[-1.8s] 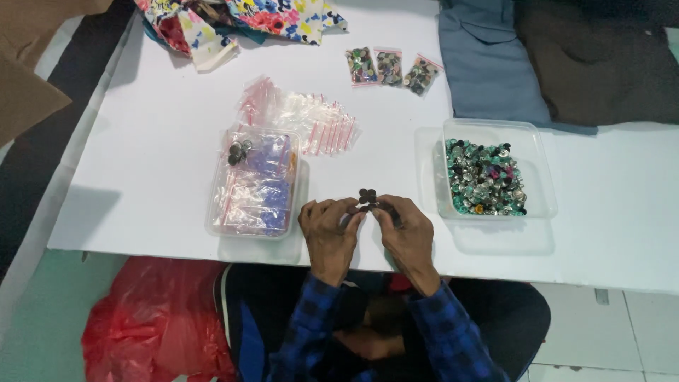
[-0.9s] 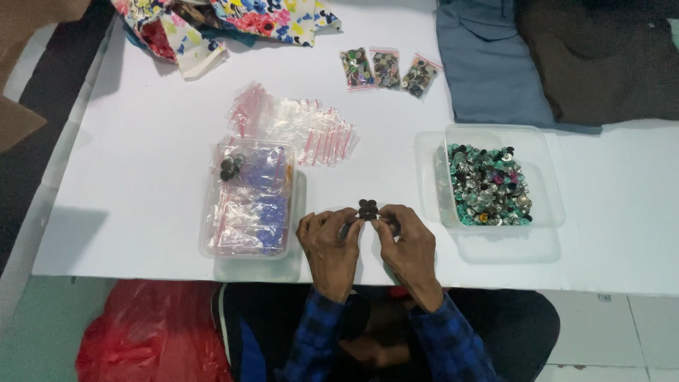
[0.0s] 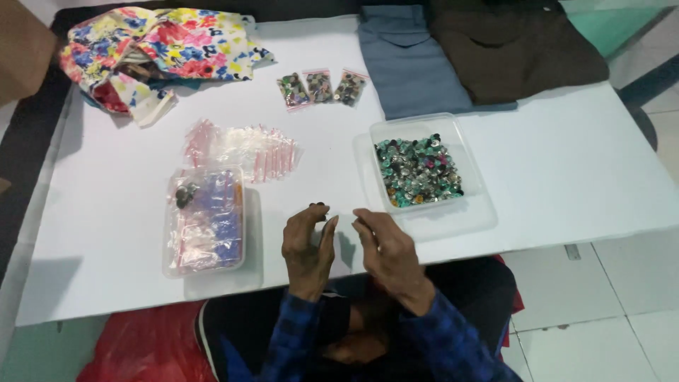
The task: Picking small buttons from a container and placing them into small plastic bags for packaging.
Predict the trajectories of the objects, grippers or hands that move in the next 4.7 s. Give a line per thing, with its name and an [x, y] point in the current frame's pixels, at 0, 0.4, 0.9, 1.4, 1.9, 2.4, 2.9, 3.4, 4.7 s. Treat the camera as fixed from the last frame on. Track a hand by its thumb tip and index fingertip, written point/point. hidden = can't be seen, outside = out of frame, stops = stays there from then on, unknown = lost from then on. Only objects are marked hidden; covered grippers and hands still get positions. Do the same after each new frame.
left hand: [333, 218]/[329, 209] [405, 173]/[407, 166] [396, 172]/[408, 163] [398, 175]/[410, 156] [418, 169]/[415, 156] [413, 167]/[413, 160] [410, 161]/[412, 157] stops
right hand: [356, 223]/[355, 209] [435, 163]/[427, 159] [426, 168]/[419, 166] [422, 162]/[416, 170] [417, 157]/[421, 166] [421, 157]/[412, 164] [424, 154]/[411, 160] [436, 160]/[430, 158] [432, 158]/[430, 155]

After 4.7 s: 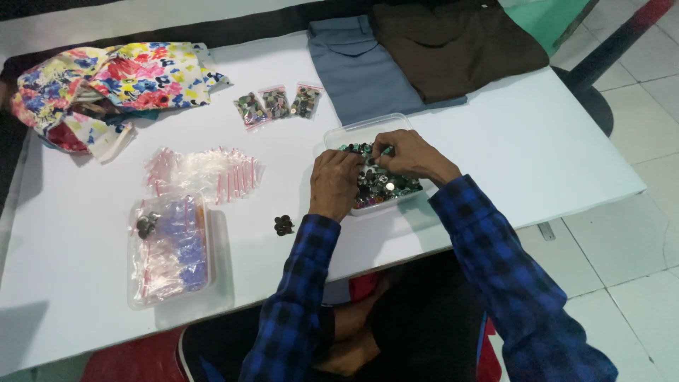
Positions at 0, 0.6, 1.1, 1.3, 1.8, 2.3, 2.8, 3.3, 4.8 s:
dark round button: hidden hidden hidden hidden [269, 252] [273, 240] [272, 240] [265, 239] hidden
dark round button: hidden hidden hidden hidden [286, 249] [279, 239] [277, 238] hidden hidden
left hand: [360, 165]/[363, 163] [360, 162]/[361, 160] [354, 161]/[355, 158] [353, 159]/[353, 158] [265, 254]/[263, 254] [273, 243]/[262, 235] [274, 245]/[259, 234] [239, 229]/[235, 214] [243, 232]/[224, 213]
right hand: [378, 162]/[376, 159] [368, 161]/[364, 157] [359, 158]/[351, 145] [364, 153]/[356, 148] [295, 243]/[284, 245] [284, 240]/[282, 229] [281, 240]/[284, 224] [247, 209]/[241, 202] [245, 224]/[242, 221]

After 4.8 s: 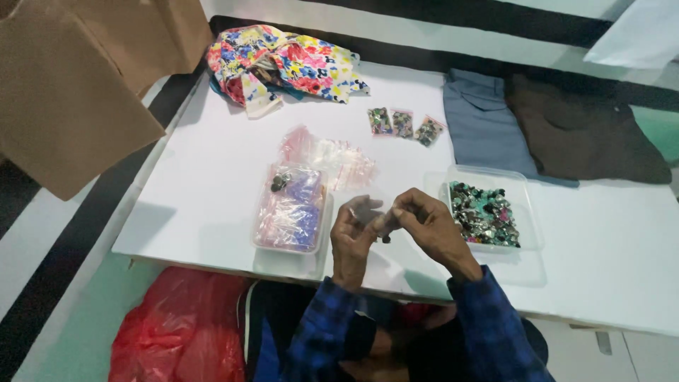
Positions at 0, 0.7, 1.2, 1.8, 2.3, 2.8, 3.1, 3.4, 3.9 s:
small clear zip bag: [371, 216] [409, 238] [405, 231] [415, 235] [426, 244] [421, 248] [410, 263] [400, 267] [395, 233]
left hand: [386, 219]/[369, 197] [414, 239]/[399, 228] [422, 248]/[412, 241] [406, 236]/[411, 230] [426, 249]/[433, 227] [423, 266]/[428, 247] [412, 265]/[406, 257] [407, 268]/[397, 256] [382, 238]/[383, 233]
right hand: [389, 213]/[386, 210] [426, 249]/[427, 245] [419, 248]/[424, 252] [432, 249]/[422, 239] [444, 246]/[428, 247] [438, 261]/[432, 260] [441, 268]/[427, 260] [428, 260]/[422, 259] [406, 238]/[405, 234]

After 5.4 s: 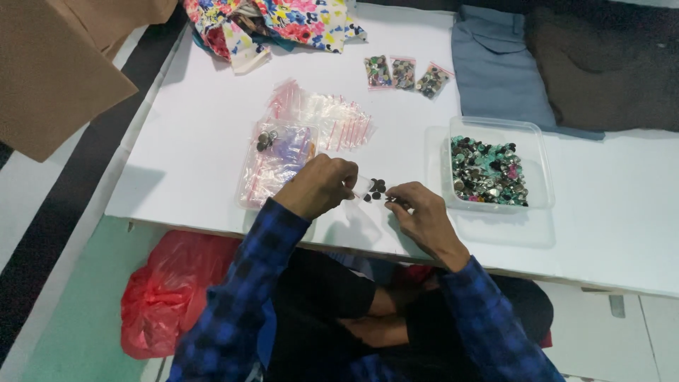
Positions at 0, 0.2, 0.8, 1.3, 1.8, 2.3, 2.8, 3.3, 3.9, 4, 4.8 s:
small clear zip bag: [360, 191] [360, 191] [346, 185] [354, 186] [355, 193] [346, 188] [347, 188] [343, 190] [342, 187] [341, 187] [348, 193]
left hand: [349, 197]/[348, 191] [352, 197]/[350, 191] [333, 187]/[332, 184] [344, 191]/[342, 186] [349, 192]/[348, 187] [333, 189]/[334, 185] [333, 188]/[334, 185] [332, 189]/[333, 184] [332, 187]/[331, 183] [331, 187]/[330, 183] [342, 187]/[340, 182]
right hand: [390, 204]/[387, 195] [381, 193]/[380, 180] [392, 183]/[385, 174] [387, 189]/[386, 179] [372, 181]/[367, 167] [379, 186]/[371, 178] [381, 171]/[374, 169] [374, 174]/[366, 168] [373, 202]/[361, 196] [369, 204]/[358, 199] [360, 186]/[363, 159]

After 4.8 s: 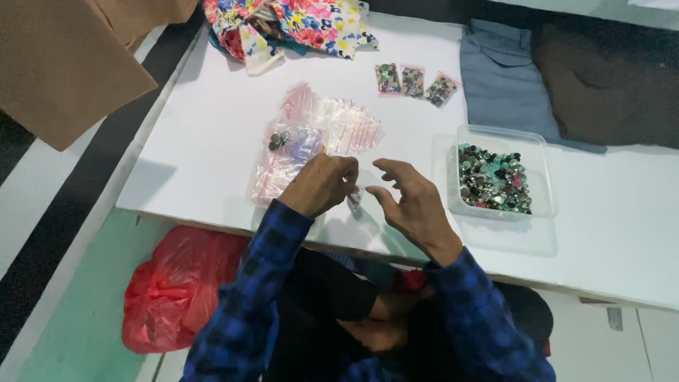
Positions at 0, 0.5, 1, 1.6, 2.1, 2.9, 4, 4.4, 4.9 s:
small clear zip bag: [356, 195] [371, 202] [372, 208] [367, 197] [365, 189] [289, 161] stops
left hand: [351, 189]/[349, 184] [368, 193]/[371, 161] [370, 195]/[366, 185] [361, 188]/[354, 185] [359, 200]/[352, 190] [279, 149]/[268, 134] [288, 152]/[287, 146] [287, 152]/[286, 147] [281, 146]/[280, 147]
right hand: [371, 188]/[375, 162] [383, 201]/[376, 173] [382, 196]/[374, 198] [371, 190]/[364, 183] [369, 171]/[366, 169] [298, 177]/[304, 156] [295, 173]/[297, 146] [295, 172]/[297, 146] [290, 180]/[288, 157]

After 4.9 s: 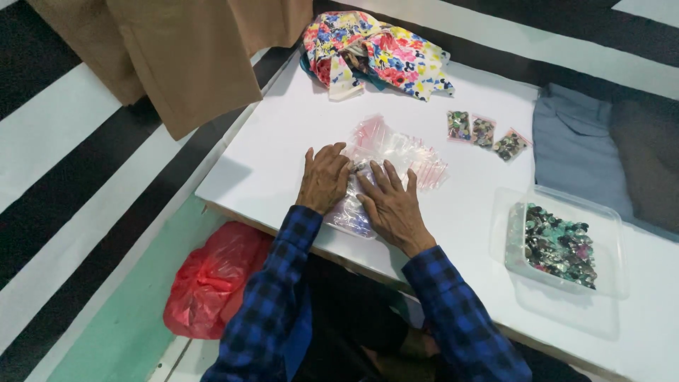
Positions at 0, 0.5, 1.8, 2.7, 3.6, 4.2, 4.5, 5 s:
left hand: [352, 164]/[348, 165] [351, 158]/[352, 156] [343, 166]/[347, 158] [541, 225]/[567, 209] [516, 225]/[530, 219] [539, 220]/[559, 213] [532, 217]/[545, 212] [519, 228]/[540, 215]
right hand: [356, 197]/[357, 175] [366, 195]/[372, 167] [361, 206]/[375, 170] [573, 235]/[564, 223] [579, 233]/[567, 224] [559, 230]/[556, 220] [568, 222]/[562, 210] [551, 231]/[552, 222]

